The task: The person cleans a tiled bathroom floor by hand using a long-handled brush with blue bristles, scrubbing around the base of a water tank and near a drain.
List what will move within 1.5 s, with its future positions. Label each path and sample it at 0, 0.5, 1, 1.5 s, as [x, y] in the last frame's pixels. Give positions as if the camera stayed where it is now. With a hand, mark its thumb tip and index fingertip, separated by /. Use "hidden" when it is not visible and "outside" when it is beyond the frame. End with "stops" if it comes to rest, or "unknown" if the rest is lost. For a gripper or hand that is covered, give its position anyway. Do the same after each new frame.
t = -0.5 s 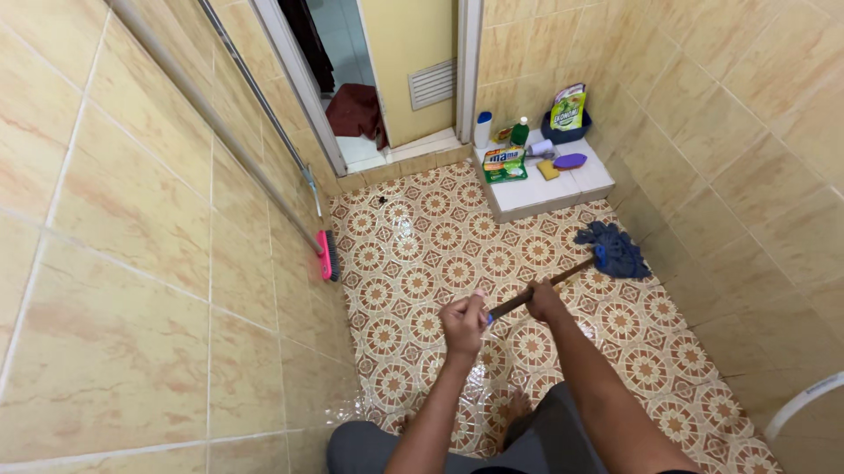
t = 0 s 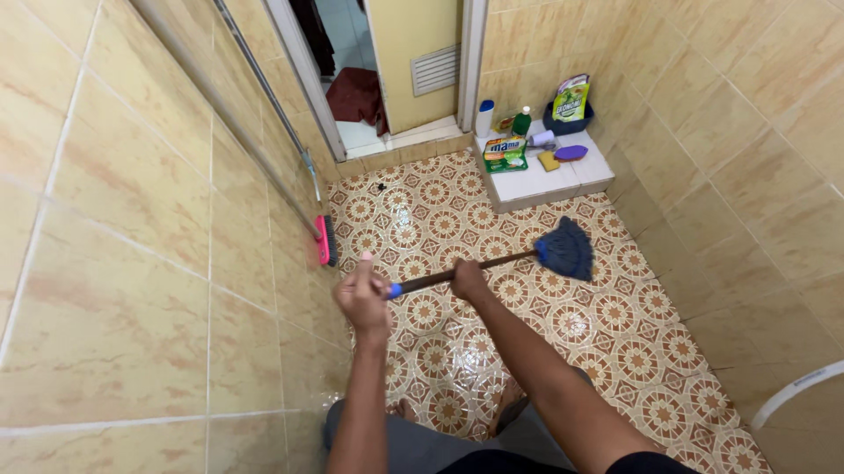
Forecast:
blue string mop with brown handle: [517, 257] [435, 223] [449, 207] [459, 236]
left hand: [367, 256]/[373, 283] [327, 272]/[339, 290] [395, 267]/[394, 296] [291, 195]/[309, 220]
right hand: [448, 275]/[455, 274] [386, 256]/[392, 258] [419, 247]/[424, 240] [404, 248]/[412, 246]

